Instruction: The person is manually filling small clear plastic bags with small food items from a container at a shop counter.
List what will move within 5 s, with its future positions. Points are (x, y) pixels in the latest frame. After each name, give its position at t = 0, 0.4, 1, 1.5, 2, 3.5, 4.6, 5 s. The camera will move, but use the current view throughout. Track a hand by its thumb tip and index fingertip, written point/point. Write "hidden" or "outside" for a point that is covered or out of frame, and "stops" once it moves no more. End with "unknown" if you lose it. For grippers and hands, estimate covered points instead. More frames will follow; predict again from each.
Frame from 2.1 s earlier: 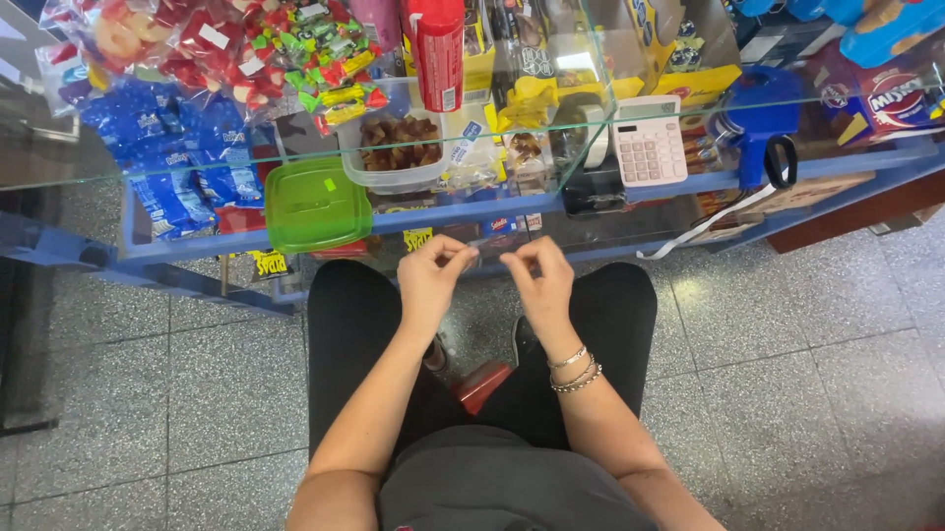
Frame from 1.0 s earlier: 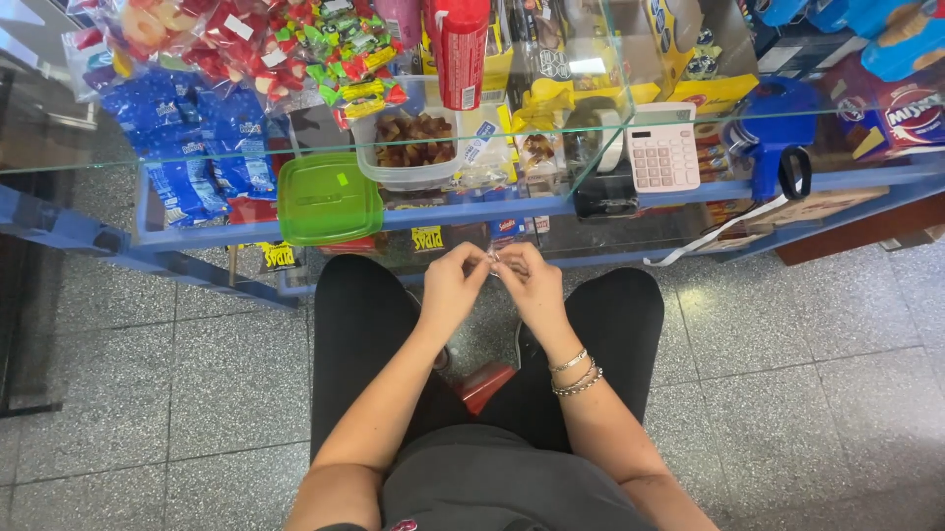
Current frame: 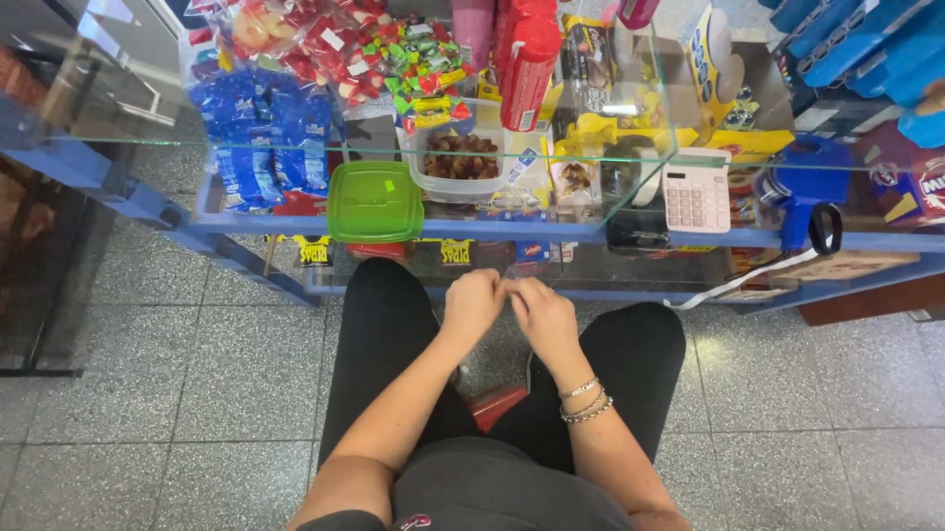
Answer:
left hand: (507, 284)/(492, 299) (504, 279)/(491, 297) (500, 293)/(489, 298) (491, 298)/(484, 300) (491, 300)/(479, 300) (509, 261)/(512, 259) (518, 283)/(511, 283) (520, 286)/(512, 286)
right hand: (513, 294)/(508, 293) (505, 310)/(505, 292) (498, 336)/(499, 317) (500, 333)/(497, 300) (504, 322)/(500, 322) (534, 285)/(528, 284) (509, 313)/(514, 296) (502, 323)/(509, 307)

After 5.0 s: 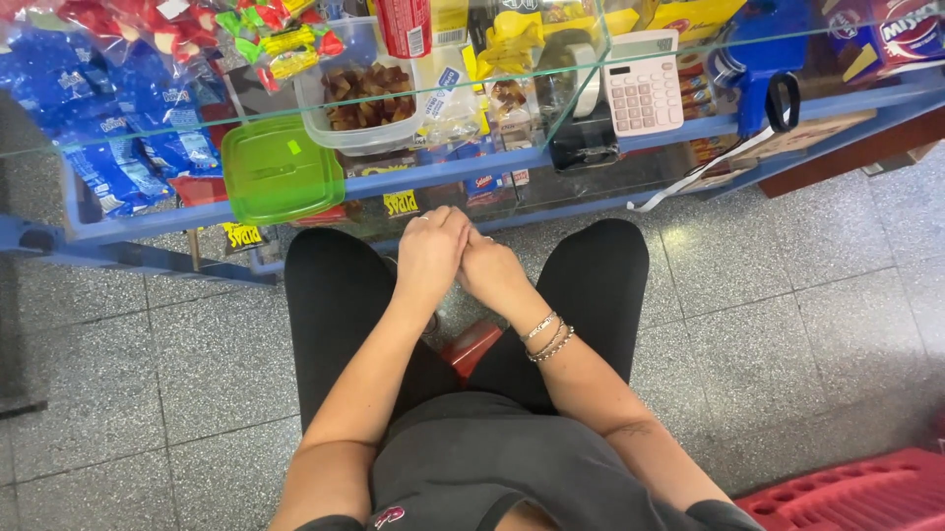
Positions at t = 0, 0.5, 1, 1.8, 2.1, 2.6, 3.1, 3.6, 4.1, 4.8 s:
small clear plastic bag: hidden (457, 228) (453, 233) (461, 225) (450, 225) (466, 232) (471, 210) (478, 206) (479, 222) (474, 208)
left hand: (468, 229)/(459, 230) (451, 225)/(444, 231) (463, 224)/(455, 197) (469, 242)/(465, 207) (482, 231)/(474, 208) (505, 263)/(487, 198) (382, 95)/(381, 97) (411, 128)/(414, 113) (488, 202)/(483, 189) (364, 89)/(362, 98)
right hand: (458, 270)/(463, 251) (457, 255)/(465, 253) (456, 252)/(463, 253) (476, 235)/(480, 220) (483, 222)/(466, 223) (478, 222)/(474, 222) (488, 211)/(486, 218) (498, 208)/(495, 213) (493, 214)/(489, 217) (490, 212)/(487, 218)

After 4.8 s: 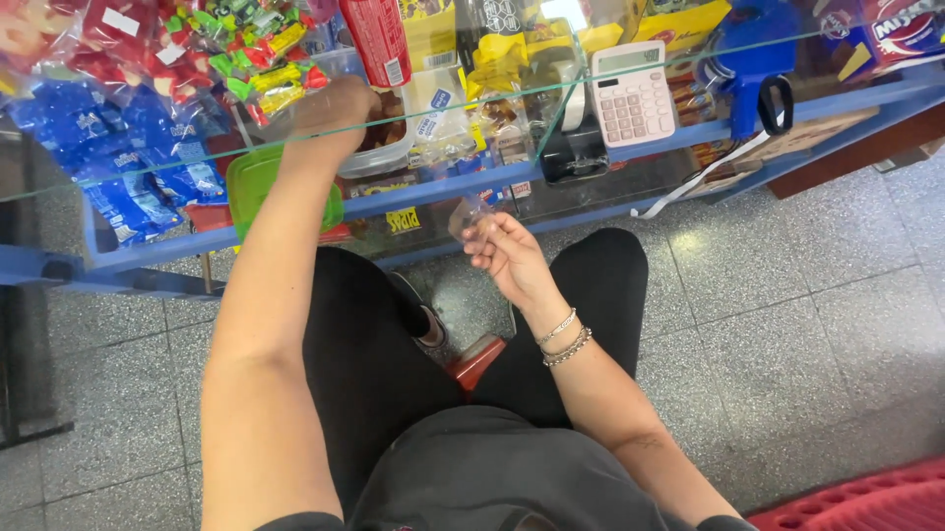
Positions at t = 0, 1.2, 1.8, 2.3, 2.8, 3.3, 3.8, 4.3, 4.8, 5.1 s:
small clear plastic bag: (471, 221) (475, 234) (479, 239) (474, 230) (472, 227) (472, 227) (472, 237) (463, 225) stops
left hand: (362, 112)/(360, 120) (454, 229)/(465, 232) (473, 226)/(474, 222) (377, 159)/(384, 155) (335, 93)/(330, 81) (421, 179)/(430, 161) (469, 226)/(469, 219) (386, 160)/(394, 155) (319, 121)/(333, 85) (336, 108)/(337, 89)

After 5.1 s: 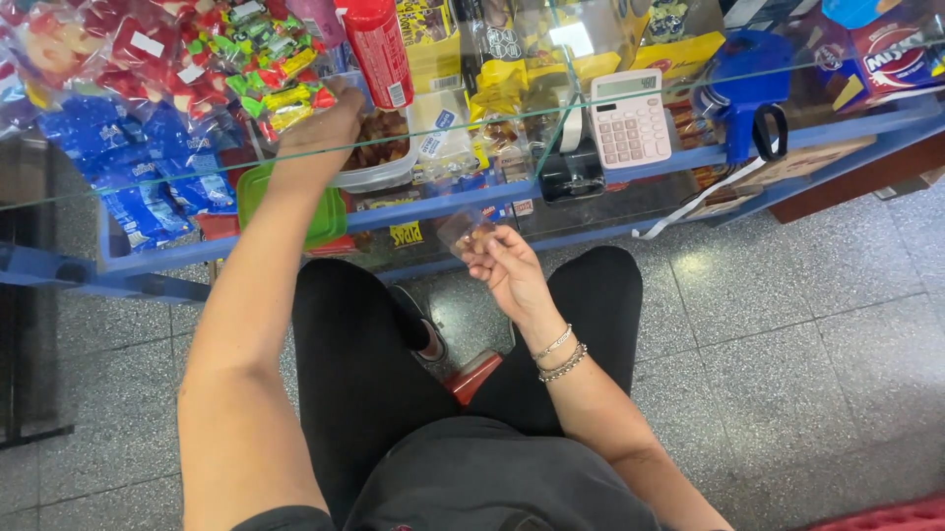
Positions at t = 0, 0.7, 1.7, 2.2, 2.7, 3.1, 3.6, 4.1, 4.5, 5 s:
small clear plastic bag: (467, 236) (465, 235) (469, 239) (468, 237) (472, 236) (475, 251) (473, 248) (466, 260) stops
left hand: (346, 125)/(348, 107) (437, 234)/(442, 220) (337, 142)/(347, 135) (348, 125)/(343, 90) (428, 219)/(425, 212) (470, 233)/(473, 226) (465, 238)/(474, 223) (451, 246)/(489, 239) (473, 272)/(464, 251) (463, 259)/(456, 252)
right hand: (487, 242)/(490, 243) (489, 241)/(490, 236) (493, 243)/(492, 240) (487, 241)/(491, 240) (494, 241)/(491, 236) (490, 245)/(488, 240) (485, 254)/(485, 230) (471, 265)/(472, 246) (482, 252)/(482, 249) (487, 248)/(492, 230)

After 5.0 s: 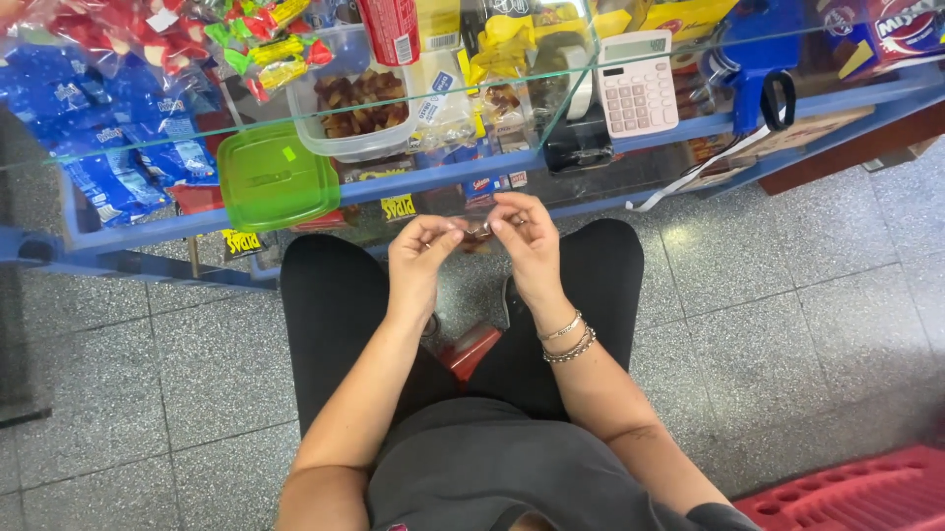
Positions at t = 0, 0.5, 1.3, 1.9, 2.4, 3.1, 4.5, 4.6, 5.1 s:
small clear plastic bag: (474, 232) (478, 232) (467, 249) (489, 250) (468, 242) (471, 241) (473, 251) (470, 251) (459, 243)
left hand: (465, 231)/(458, 224) (464, 236)/(463, 230) (444, 243)/(457, 243) (483, 261)/(485, 240) (452, 235)/(465, 230) (450, 229)/(462, 218) (466, 250)/(470, 235) (464, 249)/(468, 237) (443, 236)/(448, 229)
right hand: (491, 220)/(497, 200) (493, 219)/(488, 217) (481, 240)/(476, 238) (497, 224)/(494, 213) (486, 229)/(481, 230) (494, 226)/(487, 223) (493, 235)/(489, 248) (491, 235)/(487, 247) (584, 178)/(592, 158)

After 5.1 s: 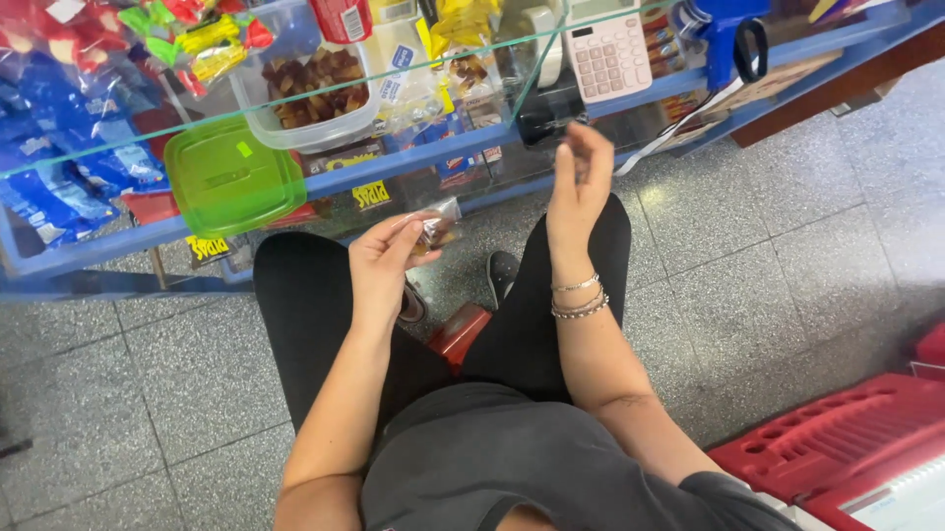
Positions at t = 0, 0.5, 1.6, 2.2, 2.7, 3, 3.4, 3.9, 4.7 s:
small clear plastic bag: (437, 227) (431, 225) (442, 225) (440, 223) (442, 222) (442, 223) (437, 214) (424, 192) (426, 193)
piece of clear tape: hidden hidden hidden hidden hidden (574, 118) (564, 150) (429, 201) hidden
left hand: (419, 221)/(423, 213) (415, 223)/(418, 212) (427, 221)/(432, 213) (425, 219)/(428, 211) (427, 219)/(430, 212) (427, 223)/(430, 214) (418, 210)/(421, 201) (413, 193)/(416, 181) (419, 198)/(414, 185)
right hand: (561, 147)/(567, 125) (564, 100)/(568, 109) (568, 120)/(570, 136) (564, 122)/(568, 133) (565, 120)/(571, 133) (573, 122)/(575, 135) (566, 144)/(565, 135) (431, 202)/(445, 159) (430, 200)/(442, 170)

